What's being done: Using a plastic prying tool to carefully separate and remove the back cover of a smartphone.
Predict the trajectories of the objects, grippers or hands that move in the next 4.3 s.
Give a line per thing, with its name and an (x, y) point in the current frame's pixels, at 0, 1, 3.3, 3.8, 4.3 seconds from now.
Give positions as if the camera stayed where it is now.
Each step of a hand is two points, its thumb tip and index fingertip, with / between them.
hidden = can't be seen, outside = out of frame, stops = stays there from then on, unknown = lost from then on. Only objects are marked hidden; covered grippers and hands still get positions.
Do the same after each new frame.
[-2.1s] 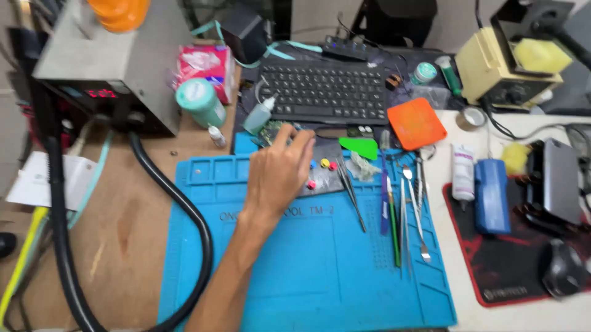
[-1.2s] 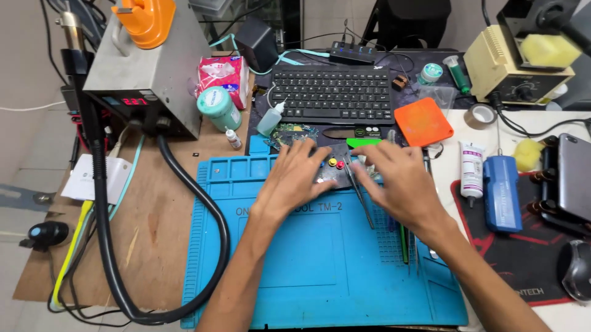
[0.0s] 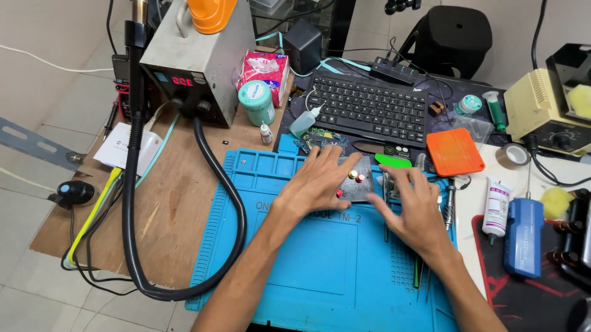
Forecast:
black board holder with colored knobs: (349, 179) (228, 128) (205, 54) stops
left hand: (345, 204)/(357, 156) (234, 161)/(241, 91) (323, 174)/(327, 152) (335, 174)/(342, 155) (364, 191)/(370, 172)
right hand: (371, 197)/(381, 168) (257, 163)/(257, 104) unknown

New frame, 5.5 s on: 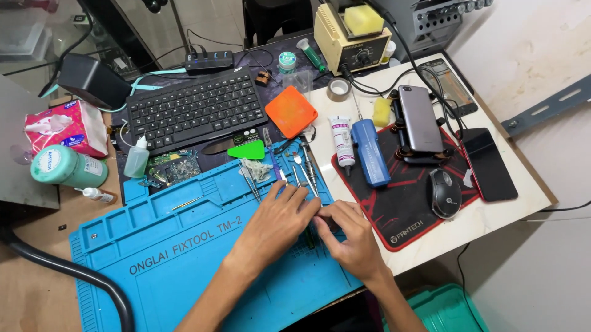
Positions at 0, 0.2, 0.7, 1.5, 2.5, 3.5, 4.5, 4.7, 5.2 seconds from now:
silver-backed smartphone: (420, 119) (420, 119) (420, 119) (420, 119) (424, 114) (279, 173) (196, 200) (186, 209) (194, 210)
left hand: (307, 210)/(311, 208) (309, 210)/(321, 206) (358, 235)/(377, 228) (367, 190)/(383, 201) (389, 129)/(404, 136) (277, 150)/(282, 142) (173, 174)/(202, 172) (165, 176)/(212, 170) (163, 176)/(237, 163)
right hand: (315, 221)/(315, 219) (320, 216)/(321, 219) (331, 251)/(320, 242) (350, 213)/(348, 222) (404, 130)/(440, 105) (307, 171)/(295, 170) (210, 229)/(204, 223) (215, 218)/(207, 218) (219, 203)/(211, 208)

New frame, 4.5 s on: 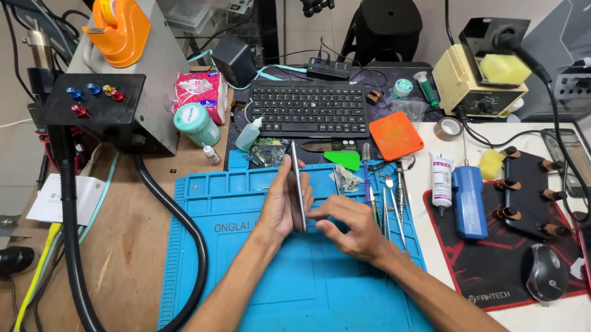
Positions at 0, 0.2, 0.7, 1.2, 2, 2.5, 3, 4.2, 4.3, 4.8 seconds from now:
silver-backed smartphone: (296, 187) (285, 192) (289, 195) (288, 194) (286, 194) (290, 194) (290, 194) (328, 162) (321, 166) (292, 172)
left hand: (286, 157)/(307, 165) (278, 157)/(318, 165) (274, 157)/(339, 167) (268, 156)/(333, 160) (268, 156)/(330, 155) (272, 157)/(333, 157) (272, 156)/(333, 157) (272, 149)/(287, 143) (283, 154)/(289, 144) (310, 165)/(270, 134)
right hand: (313, 217)/(305, 210) (321, 209)/(311, 207) (327, 197)/(317, 200) (331, 197)/(320, 198) (335, 197)/(324, 198) (337, 196)/(326, 196) (335, 195)/(325, 195) (349, 176)/(356, 162) (334, 187)/(346, 171) (311, 211)/(304, 184)

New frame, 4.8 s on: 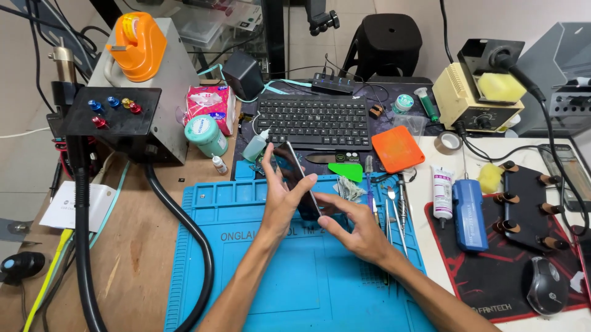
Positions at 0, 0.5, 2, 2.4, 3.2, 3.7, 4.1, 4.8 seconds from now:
silver-backed smartphone: (299, 181) (305, 167) (273, 164) (296, 176) (295, 179) (294, 179) (297, 180) (299, 182)
metal tweezers: (345, 220) (345, 220) (345, 220) (345, 220) (345, 220) (345, 213) (331, 194) hidden
left hand: (316, 175)/(277, 145) (326, 158)/(301, 138) (290, 152)/(265, 145) (292, 152)/(286, 147) (286, 156)/(290, 154) stops
right hand: (317, 219)/(310, 193) (323, 195)/(312, 185) (301, 192)/(293, 187) (317, 169)/(311, 170) (351, 184)/(348, 173) (337, 198)/(339, 185) (334, 203)/(332, 188) (349, 164)/(360, 143)

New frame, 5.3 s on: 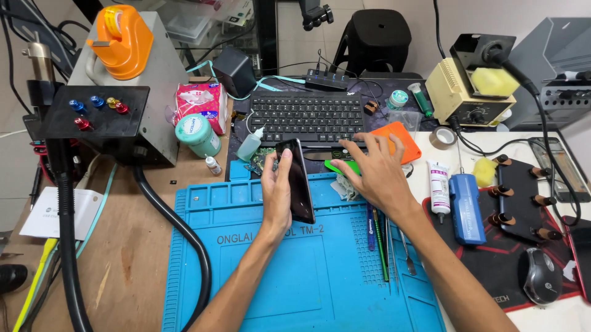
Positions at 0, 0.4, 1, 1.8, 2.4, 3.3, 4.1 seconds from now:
silver-backed smartphone: (296, 181) (298, 183) (351, 217) (356, 223) (344, 214) (305, 179) (296, 176)
left hand: (285, 155)/(289, 155) (289, 159)/(292, 157) (356, 200)/(353, 190) (362, 207)/(366, 188) (351, 195)/(358, 181) (303, 160)/(302, 156) (300, 159)/(291, 150)
right hand: (336, 162)/(343, 143) (345, 172)/(344, 159) (466, 232)/(474, 220) (515, 261)/(541, 248) (512, 249)/(554, 242) (344, 152)/(340, 141) (351, 183)/(344, 169)

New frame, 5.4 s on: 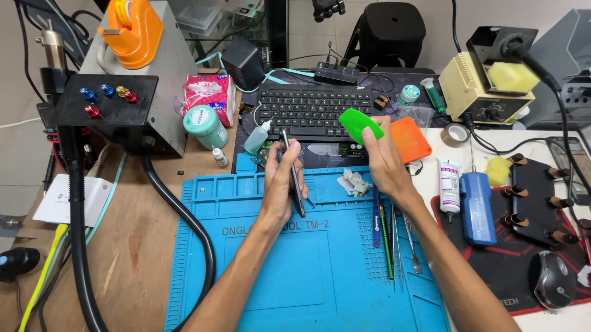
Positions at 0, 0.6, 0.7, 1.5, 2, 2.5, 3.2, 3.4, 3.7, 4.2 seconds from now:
green plastic pry card: (360, 126) (361, 148) (361, 154) (360, 168) (363, 180) (361, 181) (362, 181) (362, 181) (363, 181) (350, 189)
left hand: (296, 144)/(296, 141) (311, 152)/(299, 148) (318, 155)/(301, 151) (318, 151)/(284, 128) (317, 148)/(286, 120) (318, 150)/(288, 123) (320, 151)/(290, 126) (320, 152)/(290, 127) (320, 152)/(291, 127) (297, 143)/(272, 140)
right hand: (368, 130)/(365, 129) (362, 147)/(361, 142) (356, 156)/(360, 150) (353, 169)/(349, 156) (340, 174)/(341, 158) (340, 174)/(338, 159) (341, 174)/(338, 159) (341, 173)/(337, 159) (342, 173)/(338, 159) (329, 186)/(328, 173)

